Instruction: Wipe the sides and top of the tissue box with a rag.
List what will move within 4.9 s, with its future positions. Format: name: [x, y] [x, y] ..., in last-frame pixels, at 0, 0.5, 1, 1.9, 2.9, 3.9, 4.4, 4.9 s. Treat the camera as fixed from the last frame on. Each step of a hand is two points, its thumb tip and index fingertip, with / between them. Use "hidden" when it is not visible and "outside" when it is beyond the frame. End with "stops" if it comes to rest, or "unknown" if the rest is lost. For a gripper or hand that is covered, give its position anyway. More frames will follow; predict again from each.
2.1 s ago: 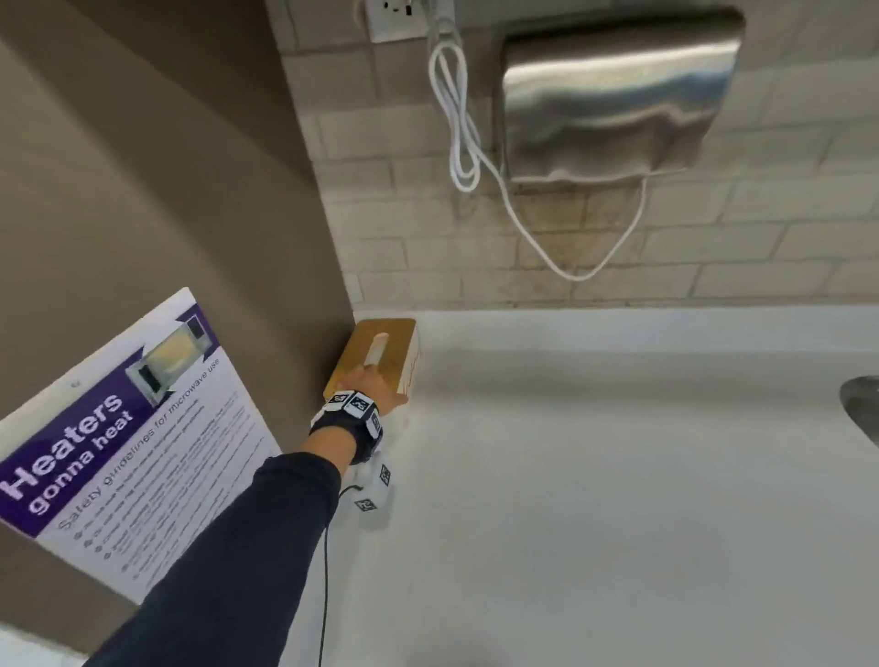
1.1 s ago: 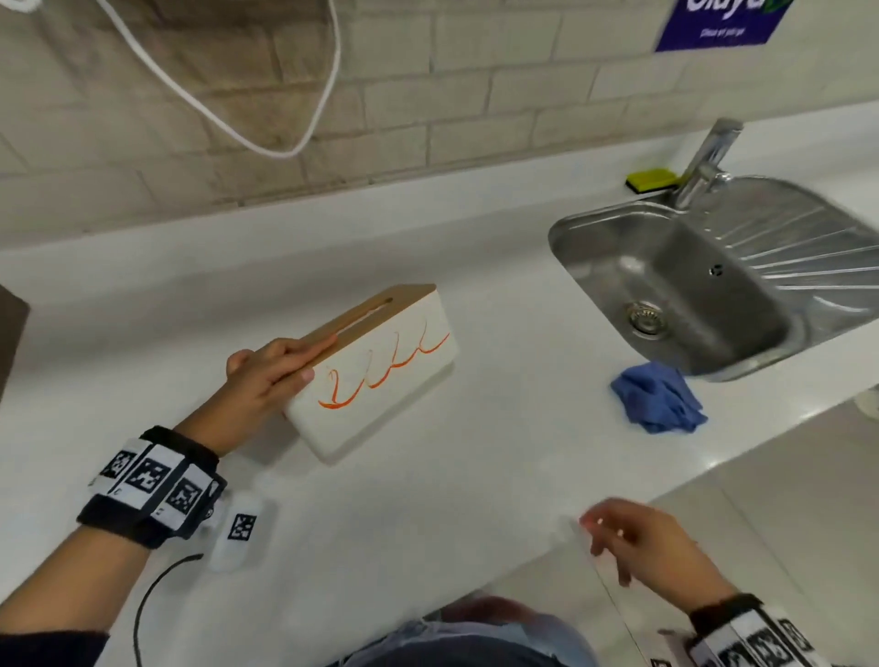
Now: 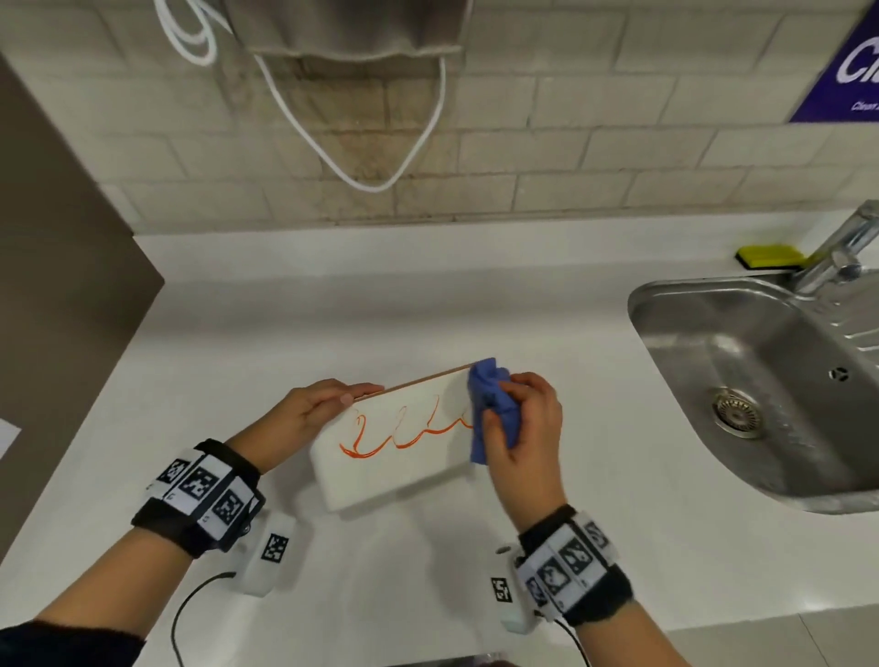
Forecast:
blue rag: [492, 406] [471, 402] [370, 425] [516, 409] [469, 394] [527, 414] [479, 385] [401, 418]
left hand: [355, 394]/[383, 392] [353, 391]/[379, 389] [307, 362]/[364, 390] [334, 374]/[370, 384] [329, 392]/[371, 382] [332, 394]/[370, 386] [340, 393]/[372, 385] [331, 389]/[373, 387]
right hand: [490, 412]/[488, 394] [439, 415]/[449, 374] [335, 461]/[319, 417] [501, 415]/[481, 408] [466, 418]/[445, 384] [524, 408]/[499, 418] [506, 383]/[493, 334] [400, 446]/[374, 395]

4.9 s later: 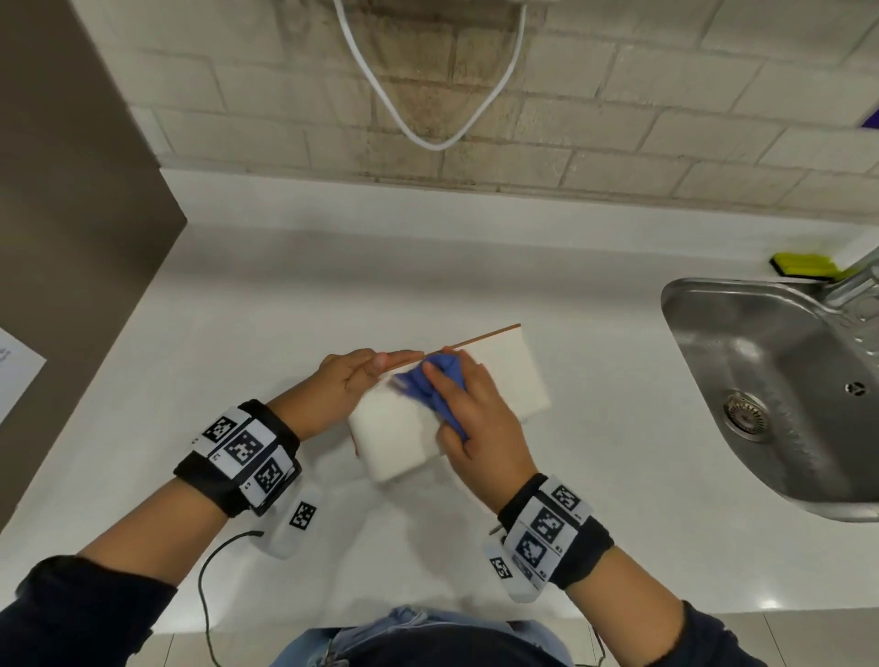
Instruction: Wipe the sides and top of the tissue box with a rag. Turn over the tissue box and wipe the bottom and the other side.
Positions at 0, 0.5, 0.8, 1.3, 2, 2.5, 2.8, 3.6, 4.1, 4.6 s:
white tissue box with wooden lid: [449, 403] [450, 404] [438, 410] [403, 385] [432, 379] [368, 353] [381, 335] [376, 345] [424, 393] [400, 384]
blue rag: [435, 388] [467, 454] [584, 395] [580, 405] [537, 372] [396, 317] [359, 378] [429, 338] [564, 359] [570, 388]
left hand: [388, 351]/[422, 354] [394, 366]/[421, 354] [400, 399]/[418, 351] [415, 451]/[428, 376] [421, 355]/[449, 320] [355, 300]/[386, 284] [346, 286]/[385, 277] [346, 282]/[383, 275] [411, 370]/[432, 314] [375, 459]/[418, 405]
right hand: [449, 417]/[427, 362] [473, 461]/[457, 471] [593, 404]/[576, 391] [604, 381]/[570, 372] [532, 365]/[544, 322] [410, 330]/[377, 285] [386, 373]/[334, 364] [438, 329]/[399, 313] [574, 333]/[557, 305] [600, 359]/[582, 337]

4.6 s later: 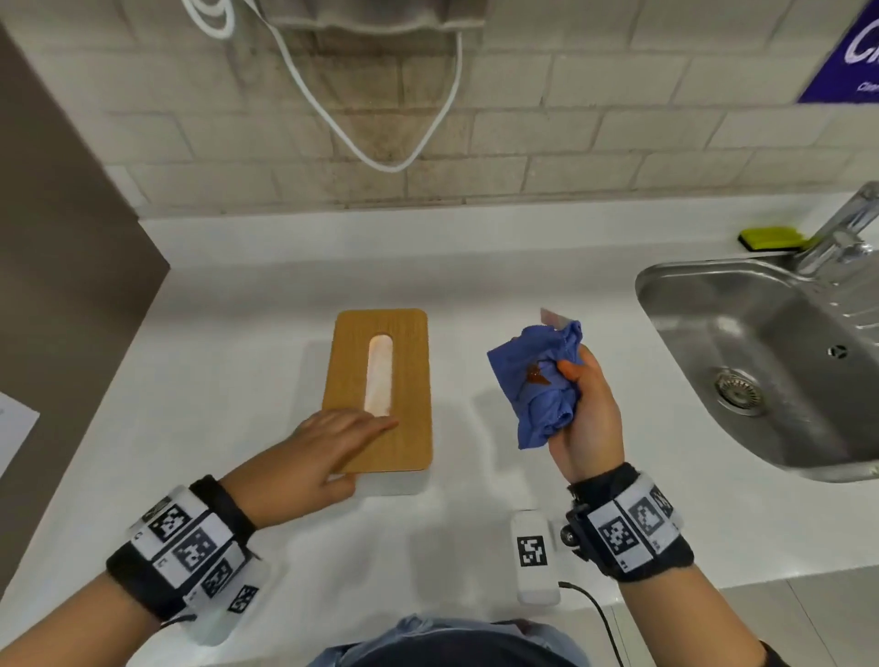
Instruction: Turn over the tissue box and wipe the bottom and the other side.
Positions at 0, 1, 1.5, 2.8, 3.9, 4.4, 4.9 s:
white tissue box with wooden lid: [379, 396] [352, 440] [361, 420] [345, 407] [298, 392] [339, 383] [330, 392]
blue rag: [538, 380] [403, 355] [466, 445] [396, 550] [489, 446] [492, 433] [359, 360]
left hand: [361, 471]/[398, 414] [286, 436]/[295, 430] [290, 433]/[295, 420] [274, 404]/[285, 409] [410, 435]/[377, 383] [375, 374]/[370, 334] [291, 352]/[324, 327]
right hand: [563, 348]/[543, 330] [413, 381]/[390, 354] [508, 474]/[464, 451] [383, 540]/[342, 528] [494, 463]/[464, 418] [511, 479]/[469, 425] [373, 358]/[341, 345]

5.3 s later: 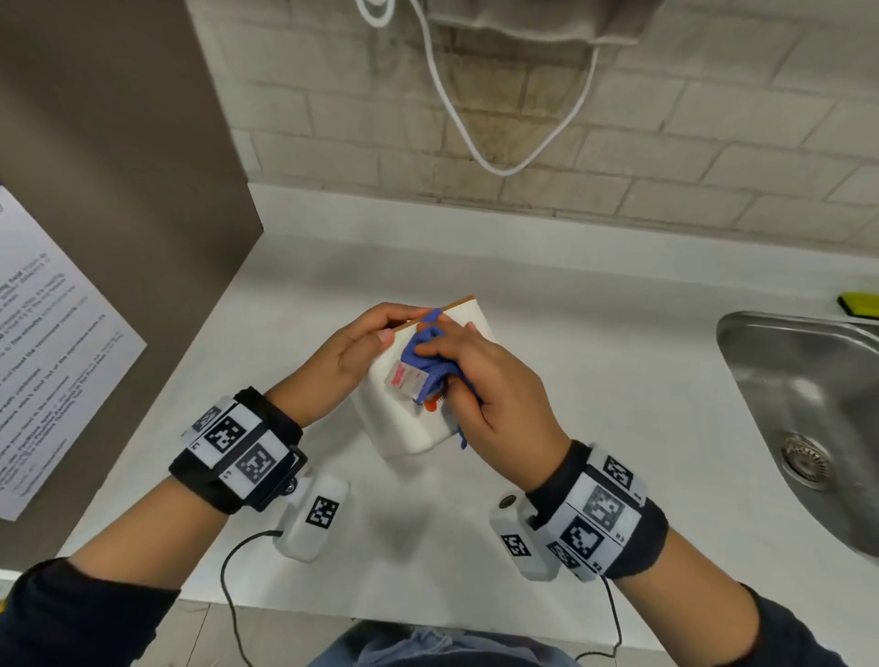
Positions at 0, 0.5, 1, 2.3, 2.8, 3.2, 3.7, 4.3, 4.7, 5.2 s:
white tissue box with wooden lid: [422, 374] [431, 381] [431, 376] [429, 357] [431, 363] [419, 378] [424, 375] [443, 399] [412, 404] [364, 390]
blue rag: [433, 360] [438, 456] [575, 414] [459, 495] [530, 441] [459, 332] [423, 400] [536, 392] [541, 432] [474, 440]
left hand: [399, 330]/[433, 313] [402, 329]/[432, 319] [389, 327]/[423, 312] [383, 307]/[415, 295] [390, 316]/[423, 302] [397, 323]/[431, 313] [390, 322]/[426, 315] [411, 360]/[442, 335] [387, 469]/[437, 405] [370, 484]/[331, 380]
right hand: [458, 377]/[419, 349] [467, 426]/[429, 454] [571, 368]/[574, 355] [456, 501]/[471, 435] [528, 428]/[509, 427] [454, 351]/[431, 309] [438, 413]/[399, 439] [563, 390]/[530, 409] [548, 416]/[524, 417] [478, 425]/[458, 428]

